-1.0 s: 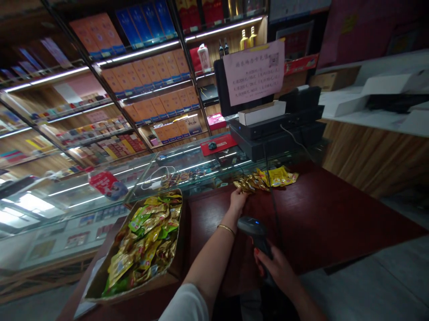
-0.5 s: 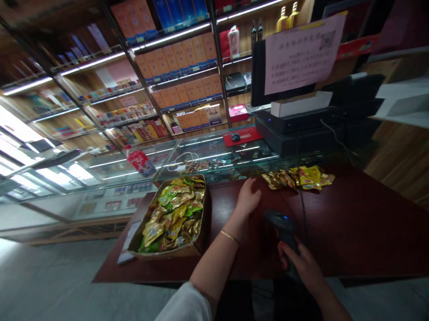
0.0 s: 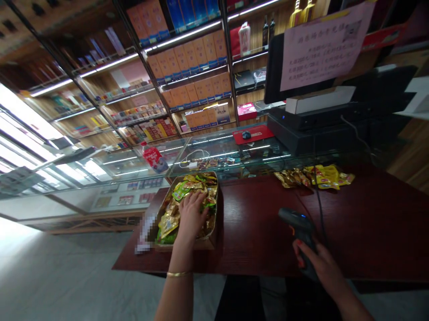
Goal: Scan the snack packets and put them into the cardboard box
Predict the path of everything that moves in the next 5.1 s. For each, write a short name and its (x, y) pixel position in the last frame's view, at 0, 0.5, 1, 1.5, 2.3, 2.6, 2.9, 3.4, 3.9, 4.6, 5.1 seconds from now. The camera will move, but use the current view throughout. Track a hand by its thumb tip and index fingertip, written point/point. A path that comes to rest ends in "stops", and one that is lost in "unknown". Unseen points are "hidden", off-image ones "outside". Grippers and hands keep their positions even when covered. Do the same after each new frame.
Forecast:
black handheld barcode scanner: (301, 227) (302, 230) (302, 231) (306, 233) (294, 237) (294, 236) (294, 236) (294, 235) (298, 238) stops
gold snack packet: hidden hidden hidden (200, 194) (251, 213) (259, 216) (258, 215) (254, 206) (253, 207) (257, 211) (257, 213)
left hand: (204, 207)/(206, 194) (210, 205)/(216, 193) (213, 202)/(219, 193) (209, 197)/(210, 187) (256, 218)/(252, 210) (253, 217)/(256, 214) (256, 221)/(255, 206) (252, 213)/(250, 203) (251, 214)/(246, 200) (254, 218)/(252, 204) (255, 219)/(253, 206)
right hand: (296, 239)/(295, 247) (297, 242)/(297, 248) (296, 242)/(297, 248) (297, 244)/(294, 235) (290, 253)/(293, 260) (290, 252)/(293, 260) (290, 252)/(292, 258) (295, 250)/(287, 245) (297, 250)/(288, 245) stops

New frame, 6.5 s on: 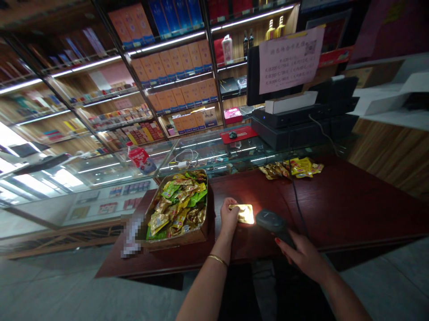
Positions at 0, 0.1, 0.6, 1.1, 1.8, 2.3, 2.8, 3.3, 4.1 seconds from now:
black handheld barcode scanner: (275, 226) (276, 226) (292, 239) (296, 240) (294, 238) (279, 223) (267, 215) (268, 218) (267, 219)
gold snack packet: (244, 213) (245, 215) (250, 223) (251, 225) (251, 223) (241, 197) (245, 199) (239, 201) (247, 199)
left hand: (239, 208)/(236, 204) (240, 209)/(238, 205) (244, 215)/(244, 209) (246, 216)/(246, 211) (246, 213)/(246, 209) (245, 203)/(242, 198) (247, 205)/(245, 204) (242, 202)/(239, 205) (248, 207)/(247, 195)
right hand: (275, 238)/(274, 241) (277, 243)/(275, 241) (297, 258)/(289, 249) (303, 257)/(294, 249) (299, 256)/(299, 258) (274, 236)/(271, 235) (262, 225)/(260, 225) (262, 230)/(264, 235) (262, 232)/(261, 234)

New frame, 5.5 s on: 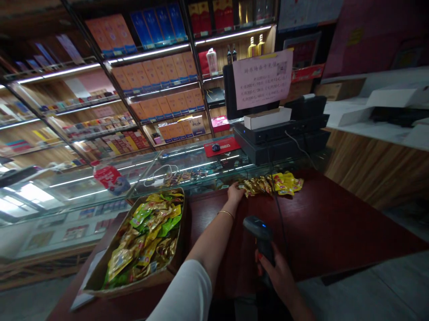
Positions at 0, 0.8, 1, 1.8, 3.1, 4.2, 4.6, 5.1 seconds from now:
black handheld barcode scanner: (261, 236) (262, 241) (262, 240) (253, 251) (239, 261) (266, 237) stops
gold snack packet: (243, 186) (237, 194) (237, 194) (237, 194) (237, 194) hidden hidden hidden
yellow snack packet: hidden (131, 246) (135, 246) (204, 230) (206, 226) (242, 196) stops
gold snack packet: hidden hidden hidden hidden hidden hidden (144, 224) (148, 234)
left hand: (246, 184)/(241, 181) (152, 244)/(151, 239) (147, 236)/(148, 235) (205, 232)/(201, 218) (208, 233)/(206, 217) (239, 201)/(233, 189) (154, 229)/(152, 216) (149, 236)/(151, 232)
right hand: (258, 250)/(256, 247) (256, 256)/(258, 260) (257, 256)/(258, 257) (247, 270)/(249, 271) (234, 278)/(238, 291) (260, 249)/(258, 248) (258, 250)/(256, 243) (258, 251)/(255, 242)

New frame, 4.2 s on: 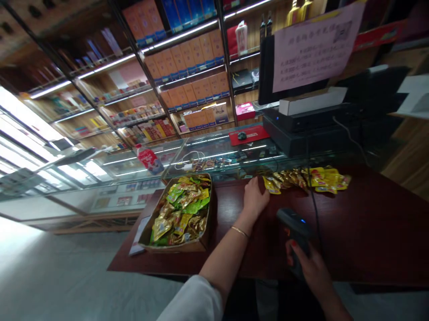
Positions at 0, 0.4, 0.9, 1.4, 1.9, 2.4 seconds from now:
black handheld barcode scanner: (296, 229) (293, 229) (294, 229) (295, 231) (284, 245) (277, 242)
gold snack packet: hidden (178, 201) (182, 209) (237, 213) (245, 216) (246, 218)
left hand: (267, 190)/(260, 178) (185, 205)/(184, 195) (183, 211)/(184, 208) (241, 220)/(239, 213) (246, 228)/(241, 215) (241, 228)/(241, 216)
right hand: (290, 240)/(285, 238) (287, 240)/(283, 233) (288, 240)/(282, 232) (287, 241)/(283, 233) (280, 259)/(280, 265) (274, 257)/(277, 270)

